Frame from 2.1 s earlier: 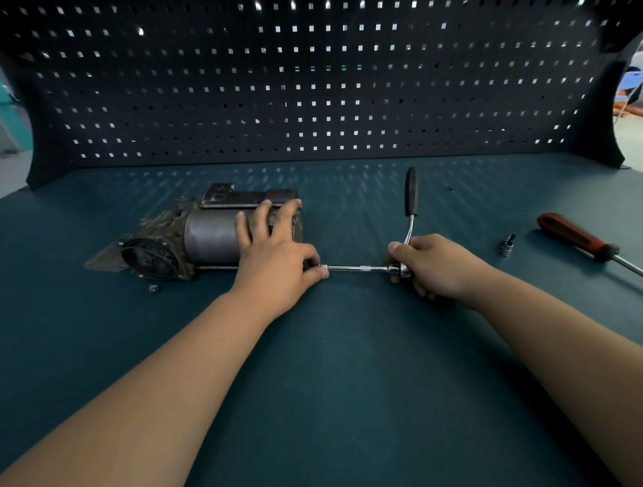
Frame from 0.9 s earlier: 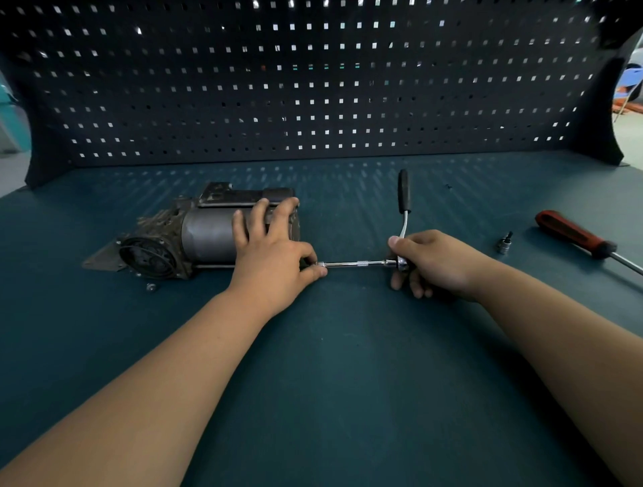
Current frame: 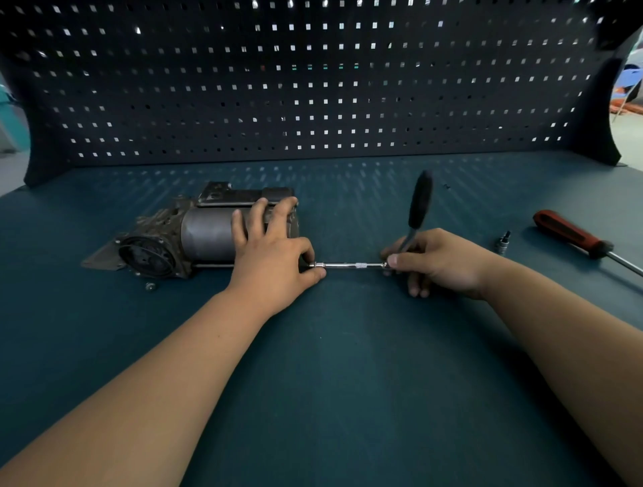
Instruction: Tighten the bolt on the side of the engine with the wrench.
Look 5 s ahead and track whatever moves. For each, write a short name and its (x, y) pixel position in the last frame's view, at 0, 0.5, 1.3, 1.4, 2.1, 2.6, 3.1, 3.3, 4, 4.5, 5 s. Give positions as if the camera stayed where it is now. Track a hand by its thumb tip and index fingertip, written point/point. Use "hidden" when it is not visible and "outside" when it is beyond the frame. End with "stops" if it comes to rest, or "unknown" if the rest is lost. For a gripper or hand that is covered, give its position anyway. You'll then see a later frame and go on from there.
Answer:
ratchet wrench with black handle and extension bar: (407, 241) (403, 229) (412, 241) (407, 225) (405, 231) (407, 251) (405, 226) (405, 227) (409, 250) (408, 227) (403, 229)
right hand: (385, 260)/(385, 266) (385, 240)/(391, 270) (387, 258)/(383, 259) (387, 247)/(388, 260) (387, 250)/(381, 253) (390, 263)/(376, 234) (388, 238)/(386, 261) (388, 247)/(385, 261) (386, 270)/(374, 254) (385, 247)/(381, 261) (386, 243)/(390, 264)

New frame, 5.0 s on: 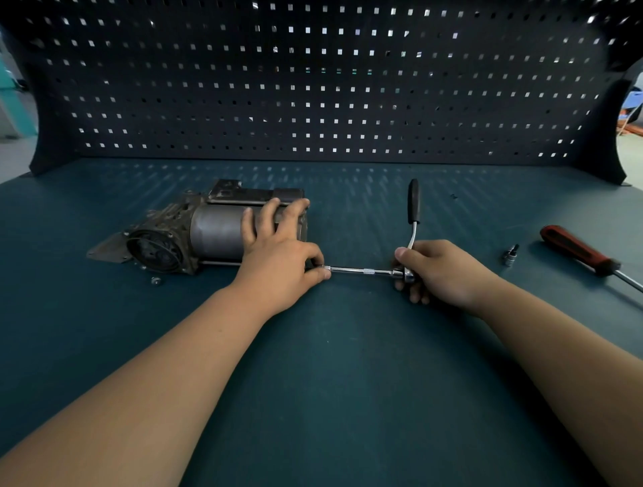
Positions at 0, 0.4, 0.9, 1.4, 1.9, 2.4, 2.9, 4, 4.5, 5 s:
ratchet wrench with black handle and extension bar: (413, 237) (414, 271) (421, 239) (420, 264) (420, 274) (421, 234) (417, 271) (414, 228) (416, 274) (416, 231)
left hand: (334, 267)/(322, 265) (333, 267)/(321, 264) (335, 272)/(325, 262) (334, 264)/(324, 264) (334, 266)/(321, 265) (336, 267)/(322, 265) (335, 264)/(320, 264) (320, 272)/(323, 210) (322, 269)/(318, 264) (326, 272)/(319, 261)
right hand: (395, 249)/(397, 271) (386, 280)/(380, 274) (384, 230)/(382, 260) (384, 264)/(383, 274) (385, 271)/(394, 264) (391, 230)/(397, 266) (395, 285)/(385, 265) (391, 240)/(407, 282) (395, 280)/(379, 264) (391, 247)/(401, 275)

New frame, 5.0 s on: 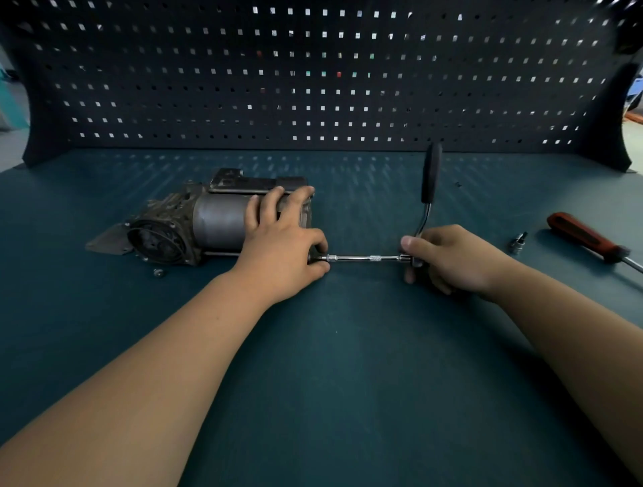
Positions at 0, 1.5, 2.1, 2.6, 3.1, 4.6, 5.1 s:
ratchet wrench with black handle and extension bar: (424, 219) (421, 219) (421, 265) (428, 213) (426, 256) (417, 274) (423, 217)
left hand: (332, 262)/(325, 251) (336, 261)/(321, 253) (338, 256)/(323, 254) (339, 260)/(323, 251) (340, 257)/(323, 254) (343, 251)/(324, 249) (341, 250)/(328, 246)
right hand: (398, 236)/(408, 264) (402, 231)/(417, 267) (398, 271)/(383, 254) (392, 211)/(400, 272) (388, 253)/(403, 271) (385, 260)/(377, 252) (383, 231)/(398, 269)

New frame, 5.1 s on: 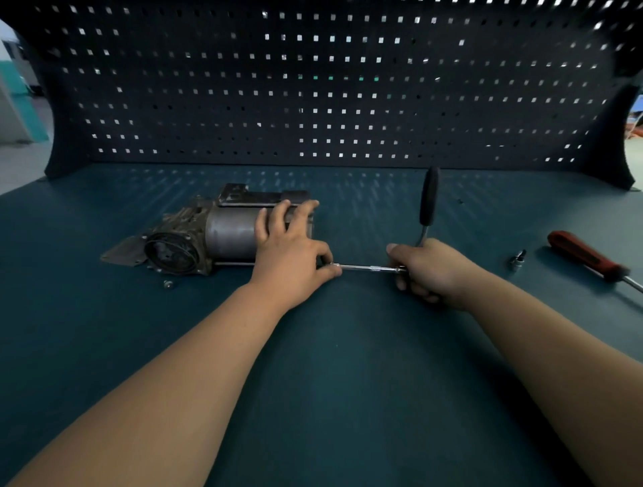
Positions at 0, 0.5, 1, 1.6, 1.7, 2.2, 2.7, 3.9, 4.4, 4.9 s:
ratchet wrench with black handle and extension bar: (423, 234) (423, 266) (426, 245) (423, 224) (425, 227) (422, 263) (421, 256) (425, 280) (427, 255) (428, 260)
right hand: (385, 247)/(399, 284) (383, 260)/(388, 279) (384, 251)/(399, 273) (393, 258)/(395, 280) (388, 261)/(388, 283) (386, 258)/(382, 260) (384, 257)/(388, 270) (400, 292)/(400, 274) (400, 272)/(402, 276) (398, 273)/(394, 273)

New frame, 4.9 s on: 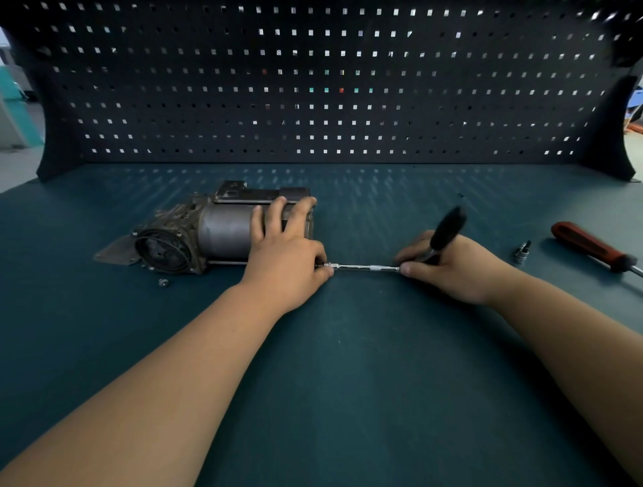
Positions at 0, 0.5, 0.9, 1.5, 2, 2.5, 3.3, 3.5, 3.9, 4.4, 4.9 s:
ratchet wrench with black handle and extension bar: (430, 253) (426, 260) (421, 227) (430, 258) (427, 241) (424, 232) (432, 243) (423, 253) (428, 263) (422, 277) (431, 237)
left hand: (336, 263)/(325, 263) (336, 265)/(322, 265) (338, 268)/(320, 267) (338, 265)/(320, 266) (335, 267)/(320, 265) (337, 267)/(319, 269) (327, 270)/(306, 191) (338, 269)/(311, 191) (342, 277)/(318, 197) (341, 274)/(317, 195) (323, 250)/(297, 179)
right hand: (400, 267)/(396, 267) (407, 275)/(392, 254) (402, 235)/(409, 270) (401, 272)/(402, 254) (403, 250)/(398, 245) (400, 237)/(402, 256) (395, 234)/(407, 262) (403, 216)/(408, 270) (393, 287)/(395, 280) (385, 283)/(394, 284) (385, 272)/(396, 298)

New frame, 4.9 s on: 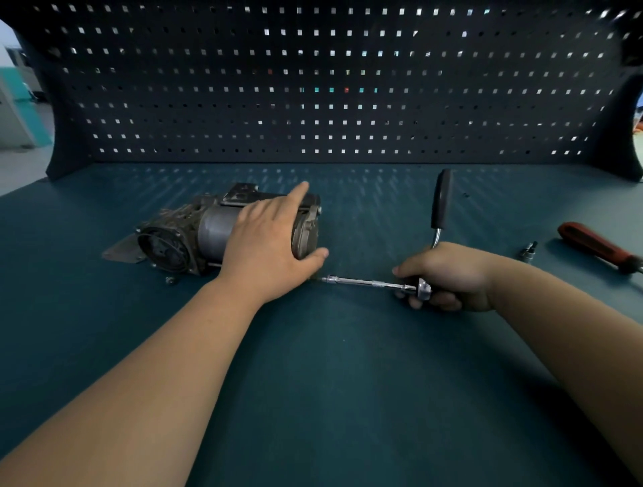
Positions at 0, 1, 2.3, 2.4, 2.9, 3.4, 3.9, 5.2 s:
ratchet wrench with black handle and extension bar: (436, 237) (427, 281) (425, 284) (425, 281) (431, 250) (426, 286) (431, 232) (435, 224)
left hand: (328, 249)/(303, 179) (295, 210)/(300, 199) (315, 272)/(304, 199) (313, 271)/(304, 199) (333, 276)/(313, 199) (331, 272)/(313, 197) (332, 278)/(313, 198) (332, 278)/(320, 196)
right hand: (390, 272)/(401, 297) (394, 273)/(390, 283) (391, 274)/(385, 276) (390, 270)/(388, 280) (386, 258)/(404, 290) (393, 294)/(406, 275) (391, 232)/(404, 270) (401, 221)/(400, 274)

